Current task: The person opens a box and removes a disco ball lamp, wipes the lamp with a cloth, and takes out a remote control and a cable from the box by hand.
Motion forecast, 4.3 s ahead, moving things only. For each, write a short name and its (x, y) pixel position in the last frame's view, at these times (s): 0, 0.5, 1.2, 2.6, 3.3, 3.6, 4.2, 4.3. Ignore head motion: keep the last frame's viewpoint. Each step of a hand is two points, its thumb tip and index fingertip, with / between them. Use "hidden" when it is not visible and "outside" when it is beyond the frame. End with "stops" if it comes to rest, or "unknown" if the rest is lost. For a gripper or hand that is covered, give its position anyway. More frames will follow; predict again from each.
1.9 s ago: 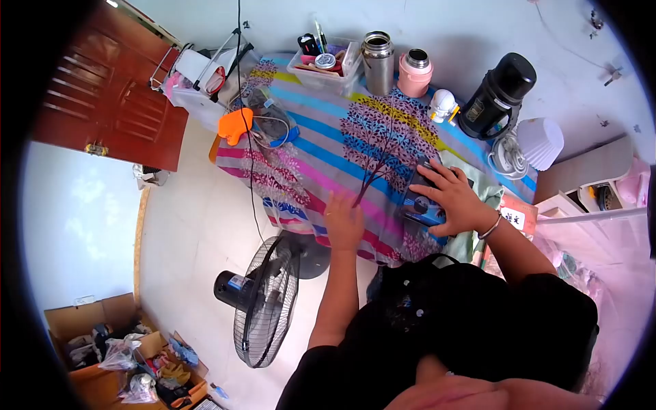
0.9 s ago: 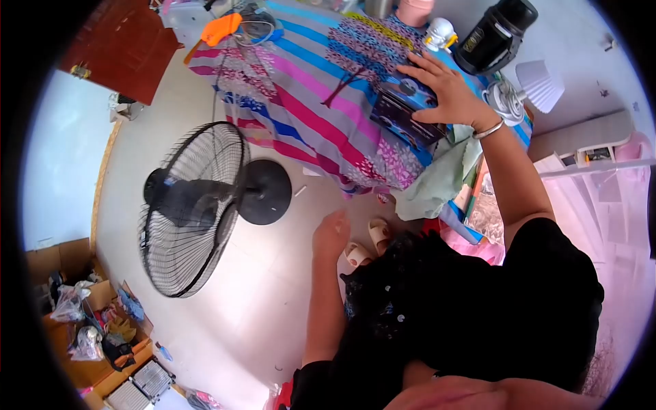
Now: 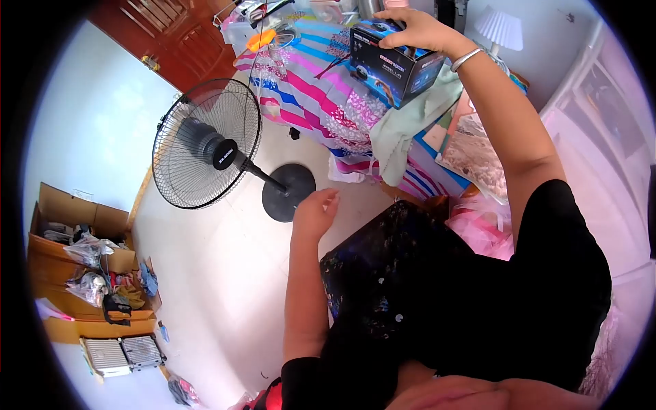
black and blue cardboard box: (396, 61) (462, 135) (479, 136) (474, 120) (478, 123) (474, 123) (470, 132) (469, 129)
disco ball lamp: hidden hidden hidden (476, 114) (476, 114) (473, 115) (467, 101) (472, 91)
pale green cloth: (408, 123) (398, 149) hidden hidden hidden hidden hidden hidden
left hand: (337, 199)/(335, 191) (399, 154)/(400, 133) (444, 139)/(448, 119) (450, 118)/(426, 73) (455, 121)/(430, 76) (460, 123)/(431, 74) (458, 129)/(429, 75) (459, 132)/(428, 76)
right hand: (383, 44)/(378, 16) (450, 122)/(432, 81) (459, 104)/(441, 73) (471, 105)/(463, 93) (512, 127)/(512, 119) (482, 118)/(463, 83) (485, 119)/(445, 66) (490, 111)/(449, 51)

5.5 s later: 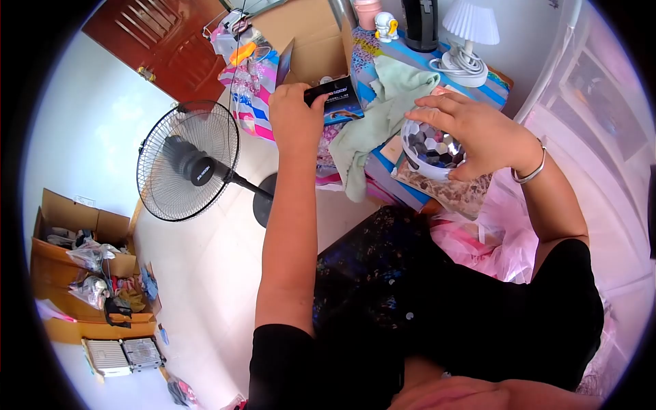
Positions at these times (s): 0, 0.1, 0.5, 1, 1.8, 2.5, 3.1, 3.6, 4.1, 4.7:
disco ball lamp: (434, 146) (430, 143) (428, 143) (424, 142) (380, 143) (379, 147) (372, 144) (380, 137) stops
pale green cloth: (377, 118) (377, 118) (377, 118) (377, 118) (377, 118) (397, 69) (442, 136) (432, 125) (440, 129) (441, 127)
left hand: (323, 99)/(306, 91) (322, 97)/(306, 87) (326, 91)/(312, 80) (326, 96)/(313, 73) (396, 163)/(347, 111) (397, 168)/(346, 108) (388, 154)/(344, 106) (393, 157)/(356, 110) (393, 160)/(355, 111) (383, 154)/(359, 106)
right hand: (461, 174)/(414, 116) (457, 168)/(409, 115) (454, 177)/(410, 123) (453, 175)/(413, 125) (406, 139)/(374, 96) (438, 40)/(434, 35) (376, 157)/(357, 141) (364, 96)/(358, 97) (374, 109)/(367, 107) (381, 94)/(367, 95)

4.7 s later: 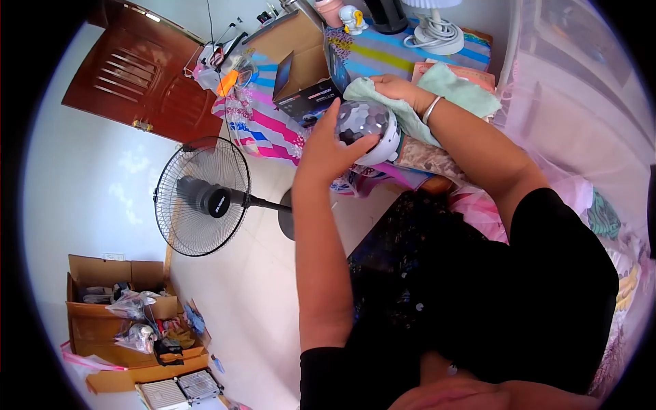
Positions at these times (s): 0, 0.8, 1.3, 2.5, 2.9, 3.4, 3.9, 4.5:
disco ball lamp: (368, 132) (374, 135) (374, 131) (357, 134) (347, 137) (344, 135) (346, 138) (347, 133)
pale green cloth: (430, 102) (427, 97) (429, 99) (419, 100) (415, 106) (419, 105) (424, 105) (418, 105)
left hand: (376, 144)/(342, 105) (392, 131)/(345, 109) (392, 134)/(341, 112) (354, 140)/(318, 126) (333, 135)/(312, 135) (328, 132)/(314, 134) (337, 143)/(311, 137) (357, 145)/(308, 122)
right hand: (362, 86)/(350, 92) (337, 104)/(336, 98) (361, 112)/(357, 111) (351, 92)/(342, 93) (357, 112)/(333, 102) (344, 103)/(333, 96) (351, 109)/(349, 110) (348, 95)/(343, 96)

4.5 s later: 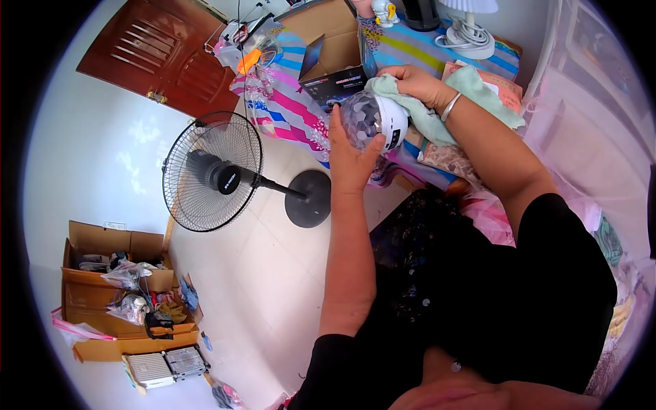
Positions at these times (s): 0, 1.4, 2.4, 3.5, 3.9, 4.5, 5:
disco ball lamp: (373, 122) (389, 118) (377, 123) (373, 128) (386, 122) (385, 137) (371, 133)
left hand: (382, 136)/(334, 106) (404, 145)/(362, 98) (394, 151)/(350, 105) (392, 135)/(344, 106) (397, 141)/(354, 100) (394, 167)/(350, 124) (375, 155)/(332, 118)
right hand: (378, 85)/(372, 85) (381, 75)/(373, 86) (375, 81)/(364, 84) (362, 113)/(343, 102) (372, 88)/(368, 91) (376, 105)/(375, 105) (372, 99)/(376, 101)

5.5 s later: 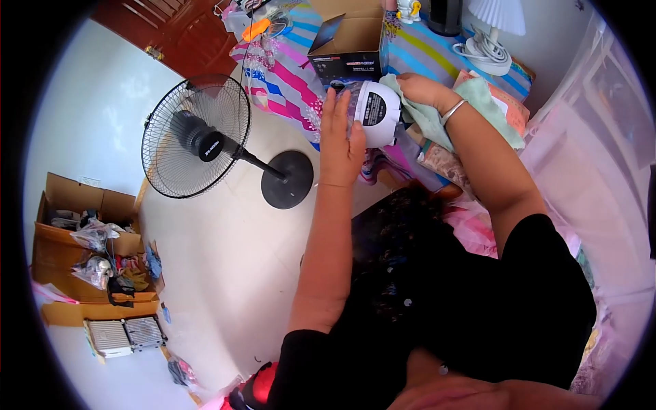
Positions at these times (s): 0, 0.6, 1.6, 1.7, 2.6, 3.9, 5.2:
disco ball lamp: (368, 114) (374, 113) (382, 115) (382, 115) (378, 113) stops
pale green cloth: (456, 111) (451, 109) (465, 122) (465, 122) (465, 122) (463, 112) (462, 113)
left hand: (357, 125)/(345, 93) (384, 130)/(357, 90) (392, 135)/(367, 93) (391, 136)/(366, 93) (390, 135)/(363, 93) (384, 132)/(355, 90) (384, 135)/(353, 93)
right hand: (386, 83)/(385, 88) (404, 73)/(380, 61) outside/(427, 393) outside/(444, 409) (417, 38)/(404, 47) (382, 78)/(388, 84) (379, 77)/(383, 84)

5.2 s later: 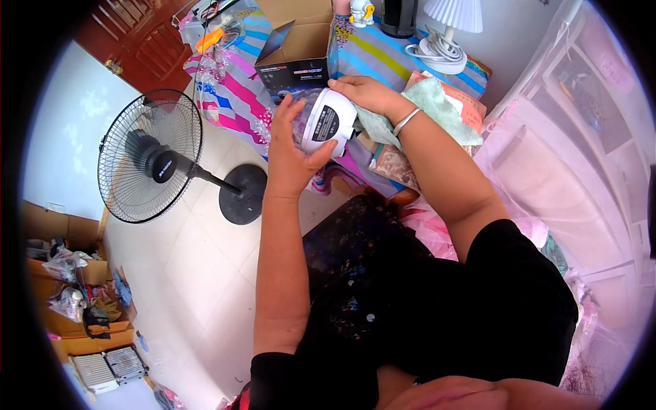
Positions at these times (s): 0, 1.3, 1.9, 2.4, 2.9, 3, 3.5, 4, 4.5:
disco ball lamp: (322, 122) (338, 115) (343, 122) (346, 121) (344, 129) (343, 128) (343, 118) stops
left hand: (333, 145)/(299, 103) (351, 147)/(317, 91) (356, 142)/(325, 92) (360, 141)/(331, 90) (353, 157)/(334, 94) (350, 158)/(319, 93) (345, 158)/(319, 91) (357, 149)/(307, 92) (359, 141)/(311, 89)
right hand: (327, 84)/(332, 91) (350, 71)/(343, 73) (355, 67)/(349, 68) (336, 80)/(325, 82) (339, 85)/(332, 93) (340, 88)/(333, 93) (351, 71)/(344, 79) (351, 74)/(344, 75) (326, 97)/(310, 90)

